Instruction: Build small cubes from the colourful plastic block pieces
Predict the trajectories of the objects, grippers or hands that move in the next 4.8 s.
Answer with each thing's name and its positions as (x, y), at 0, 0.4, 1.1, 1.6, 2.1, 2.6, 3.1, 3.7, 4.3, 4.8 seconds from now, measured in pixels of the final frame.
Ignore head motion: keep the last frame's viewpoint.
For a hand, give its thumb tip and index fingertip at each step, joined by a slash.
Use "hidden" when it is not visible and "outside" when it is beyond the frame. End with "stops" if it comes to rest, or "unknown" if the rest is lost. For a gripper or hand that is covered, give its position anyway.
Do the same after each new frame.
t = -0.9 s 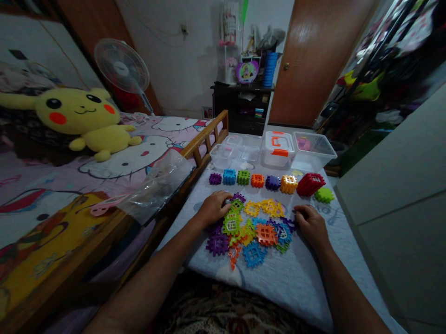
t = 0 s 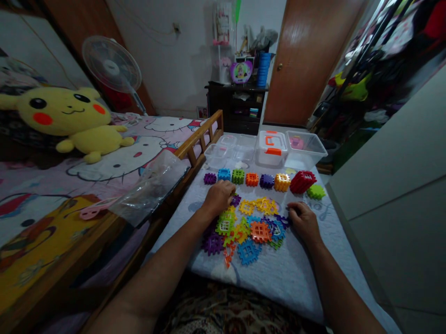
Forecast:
green square block piece: (231, 199) (233, 199) (210, 185) (215, 194) (215, 195) (215, 194) (236, 171) stops
green square block piece: (213, 202) (213, 202) (213, 202) (216, 198) (216, 197) (217, 196) (240, 172) (245, 171) (245, 172) hidden
left hand: (231, 197)/(234, 197) (232, 206)/(233, 196) (212, 192)/(212, 183) (215, 202)/(216, 195) (215, 203)/(214, 195) (215, 202)/(214, 194) (234, 178)/(236, 169) (236, 177)/(241, 170) (236, 178)/(241, 171) (239, 176)/(243, 163)

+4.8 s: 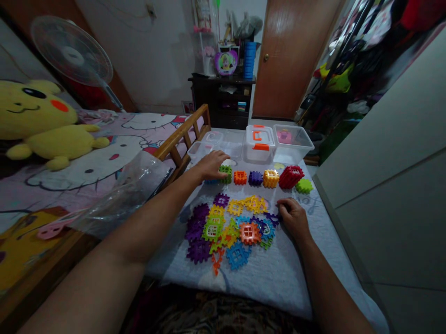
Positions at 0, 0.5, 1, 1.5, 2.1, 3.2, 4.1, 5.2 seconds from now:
orange window block piece: (249, 232) (249, 232) (249, 232) (249, 228) (265, 214) (255, 207) (264, 204) (280, 210)
left hand: (225, 175)/(230, 161) (202, 197)/(202, 194) (204, 205)/(203, 199) (223, 273)/(227, 230) (225, 237)/(227, 217) (198, 198)/(200, 198) stops
right hand: (281, 206)/(277, 204) (281, 206)/(277, 205) (277, 209)/(274, 205) (253, 236)/(246, 224) (267, 215)/(264, 214) (253, 213)/(254, 203) (260, 207)/(266, 200) (276, 214)/(280, 210)

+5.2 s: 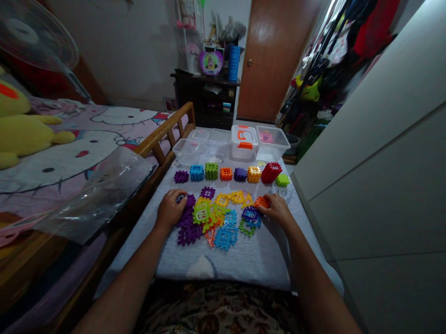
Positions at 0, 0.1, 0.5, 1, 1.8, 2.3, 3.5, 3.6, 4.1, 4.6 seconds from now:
orange window block piece: (262, 202) (261, 202) (261, 203) (261, 202) (226, 169) stops
lime square block piece: hidden hidden hidden hidden hidden hidden (215, 207) (219, 207) (226, 199) (220, 201)
right hand: (258, 206)/(262, 203) (258, 206)/(262, 203) (259, 208)/(262, 204) (259, 207)/(262, 201) (226, 176)/(225, 165) (226, 177)/(225, 165) (217, 212)/(214, 202) (219, 208)/(218, 202) (233, 196)/(230, 192) (226, 204)/(222, 198)

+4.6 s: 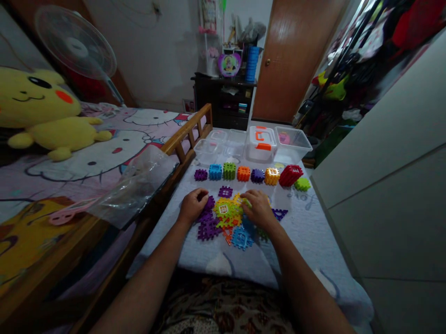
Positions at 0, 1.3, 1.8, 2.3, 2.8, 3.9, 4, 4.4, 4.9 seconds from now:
lime window block piece: (224, 209) (237, 213) (240, 216) (255, 199) (251, 200) (253, 200) (254, 199) (250, 200) (250, 200)
right hand: (244, 204)/(239, 198) (243, 203)/(237, 202) (238, 224)/(240, 211) (251, 201)/(261, 196) (247, 203)/(256, 198) (250, 203)/(258, 199) (250, 202)/(259, 198) (246, 202)/(256, 198) (247, 203)/(255, 199)

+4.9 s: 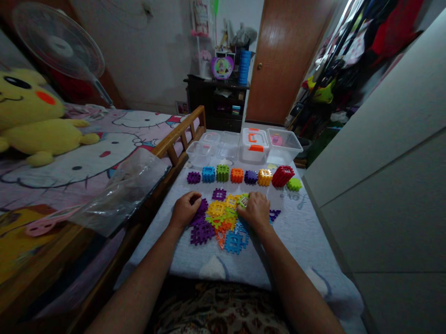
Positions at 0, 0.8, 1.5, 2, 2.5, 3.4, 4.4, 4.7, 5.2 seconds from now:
lime window block piece: (243, 202) (269, 198) (297, 185) (297, 181) stops
dark blue square block piece: hidden (260, 217) (260, 217) (260, 217) (260, 217) (268, 213) (286, 210) stops
right hand: (240, 205)/(248, 200) (267, 203)/(272, 198) (297, 194)/(298, 182) (296, 189)/(292, 177) (297, 188)/(293, 174) (266, 217)/(266, 199) (285, 207)/(292, 205) (284, 210)/(289, 207) (289, 217)/(292, 204)

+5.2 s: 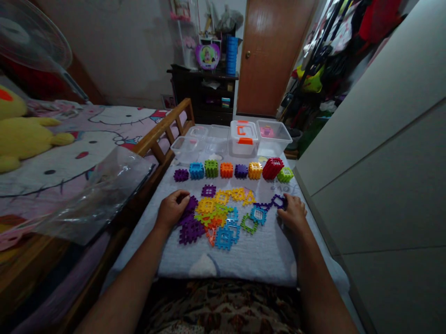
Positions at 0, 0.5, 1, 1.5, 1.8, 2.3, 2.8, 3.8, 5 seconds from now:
dark blue square block piece: (279, 201) (281, 199) (247, 170) (243, 168) stops
dark blue triangular block piece: (263, 206) (263, 206) (263, 206) (263, 206) (263, 206) (263, 206) (263, 205) (268, 196) (242, 173)
left hand: (189, 197)/(190, 196) (183, 191)/(187, 195) (179, 190)/(185, 193) (182, 191)/(187, 194) (183, 192)/(187, 194) (187, 195)/(189, 194) stops
right hand: (280, 208)/(283, 195) (276, 202)/(279, 195) (247, 177)/(246, 166) (244, 172)/(242, 164) (243, 172)/(241, 165) (255, 176)/(251, 169) (271, 209)/(264, 205) (272, 203)/(275, 205) (238, 172)/(242, 175)

